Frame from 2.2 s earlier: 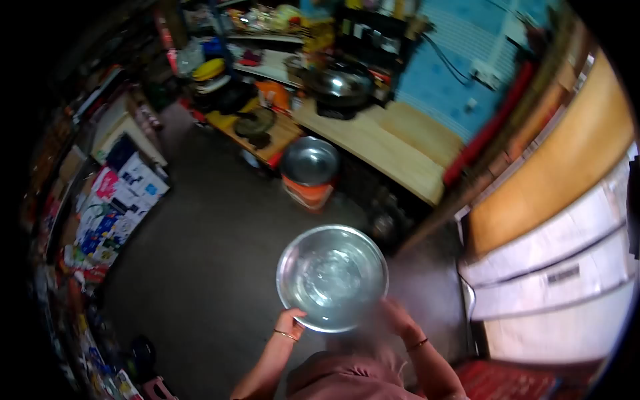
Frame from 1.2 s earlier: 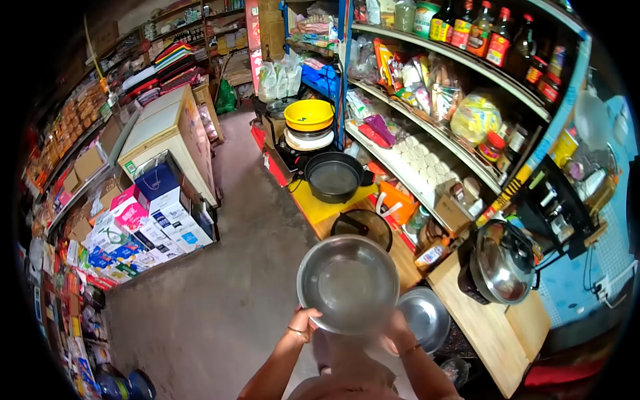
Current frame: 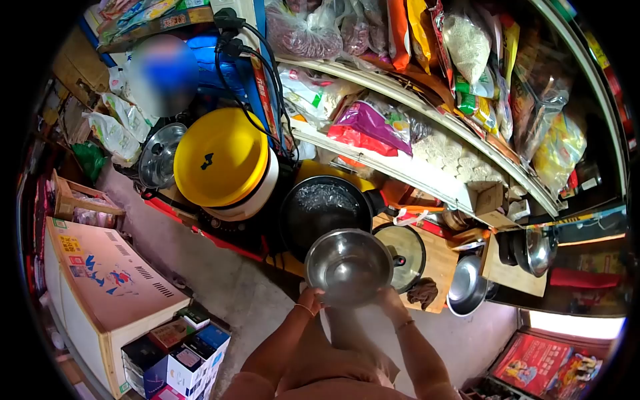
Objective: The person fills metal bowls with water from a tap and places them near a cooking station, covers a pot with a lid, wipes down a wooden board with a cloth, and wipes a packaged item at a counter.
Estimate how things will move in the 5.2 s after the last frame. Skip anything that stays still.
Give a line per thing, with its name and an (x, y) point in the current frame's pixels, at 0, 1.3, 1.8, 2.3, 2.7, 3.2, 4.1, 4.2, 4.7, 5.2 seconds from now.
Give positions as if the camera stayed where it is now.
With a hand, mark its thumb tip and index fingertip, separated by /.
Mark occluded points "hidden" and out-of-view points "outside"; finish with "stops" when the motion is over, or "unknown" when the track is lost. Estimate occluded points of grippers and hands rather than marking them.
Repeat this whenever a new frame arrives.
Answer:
steel bowl: (349, 267) (365, 247) (194, 269) (193, 284) (199, 272) (210, 267) (225, 263) (223, 264) (213, 276) (199, 279)
glass pot lid with black handle: (401, 257) (407, 262) (329, 232) (324, 222) (324, 220) (327, 221) (330, 219) (324, 219) stops
left hand: (321, 290)/(323, 284) (314, 281)/(321, 277) (202, 310)/(204, 307) (202, 327)/(203, 314) (205, 317)/(206, 303) (211, 314)/(212, 299) (219, 311)/(219, 294) (218, 313)/(219, 296) (213, 322)/(214, 307) (203, 322)/(205, 308)
right hand: (378, 290)/(372, 287) (405, 271)/(404, 274) (334, 251)/(339, 249) (322, 236)/(327, 236) (323, 235)/(327, 236) (322, 236)/(328, 239) (324, 231)/(332, 234) (338, 221)/(349, 221) (349, 207)/(363, 196) (275, 261)/(275, 241)

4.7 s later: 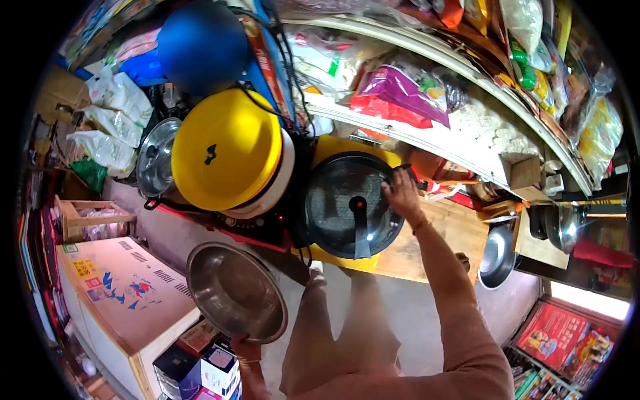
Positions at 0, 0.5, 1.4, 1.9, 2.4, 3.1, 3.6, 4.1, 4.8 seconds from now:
steel bowl: (237, 293) (227, 294) (264, 274) (333, 235) (334, 235) (418, 286) (433, 246) (433, 251) (433, 251)
yellow plastic basin: (226, 150) (226, 150) (226, 150) (226, 150) (226, 150) (227, 149) (206, 149) (386, 264) (529, 346)
left hand: (243, 335)/(242, 318) (232, 335)/(232, 320) (248, 319)/(244, 303) (290, 281)/(292, 275) (293, 296)/(296, 283) (203, 201)/(211, 203) (178, 196)/(180, 193) (343, 305)/(345, 294) (530, 323)/(528, 329)
right hand: (380, 189)/(394, 174) (303, 258)/(300, 236) (387, 210)/(390, 208) (402, 329)/(398, 327) (416, 323)/(412, 319) (420, 327)/(419, 318) (430, 272)/(426, 268) (448, 320)/(443, 312) (527, 367)/(528, 364)

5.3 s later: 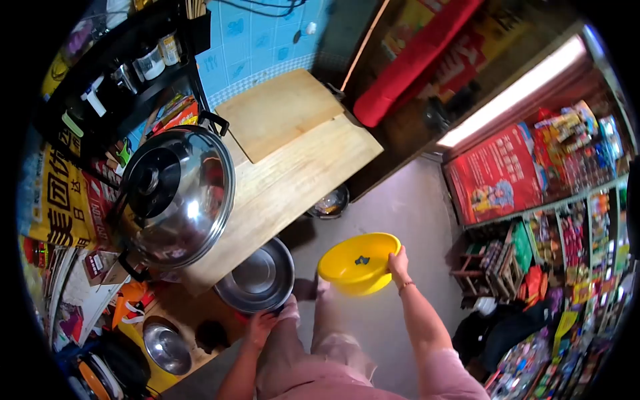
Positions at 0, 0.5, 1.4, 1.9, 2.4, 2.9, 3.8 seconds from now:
steel bowl: (167, 346) (167, 346) (167, 346) (164, 351) (238, 329) (250, 313) hidden
yellow plastic basin: (359, 263) (350, 209) (246, 392) outside outside outside hidden
left hand: (257, 315)/(264, 314) (286, 375)/(287, 374) outside outside outside outside unknown
right hand: (392, 252)/(395, 249) (358, 178)/(360, 180) (224, 356)/(219, 350) (181, 354)/(183, 358) (261, 335)/(262, 332) (259, 309)/(271, 302) unknown

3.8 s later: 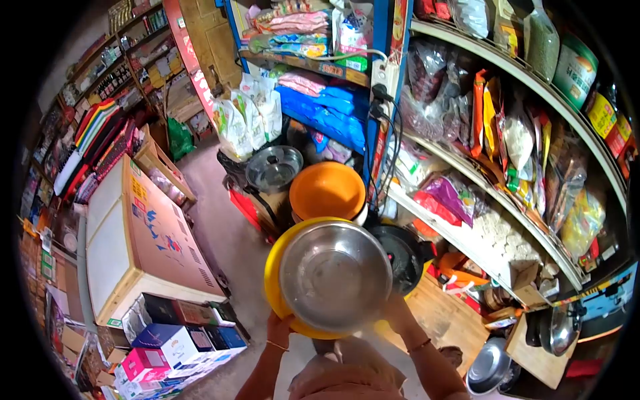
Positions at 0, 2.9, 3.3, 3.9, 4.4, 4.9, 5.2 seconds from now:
brown cloth: (451, 356) hidden outside hidden hidden hidden hidden

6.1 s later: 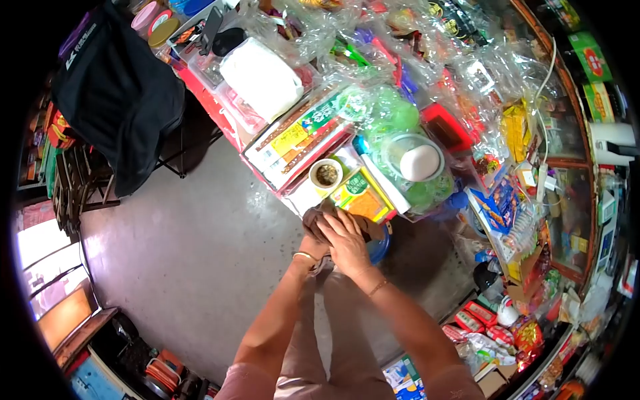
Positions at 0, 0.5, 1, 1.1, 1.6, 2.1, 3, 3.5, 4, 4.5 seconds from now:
brown cloth: (335, 220) (375, 212) (349, 284) (368, 295) hidden hidden hidden hidden hidden outside
grey-purple rag: (332, 261) (326, 262) (327, 313) (327, 325) hidden hidden outside outside outside outside
yellow and green snack box: (358, 199) (348, 211) (371, 240) (371, 249) outside hidden hidden hidden outside outside
left hand: (331, 237)/(334, 212) (330, 226)/(322, 218) (339, 283)/(326, 266) (336, 308)/(322, 289) outside unknown
right hand: (333, 241)/(324, 224) (376, 234)/(377, 215) (342, 315)/(337, 293) (353, 324)/(351, 301) unknown

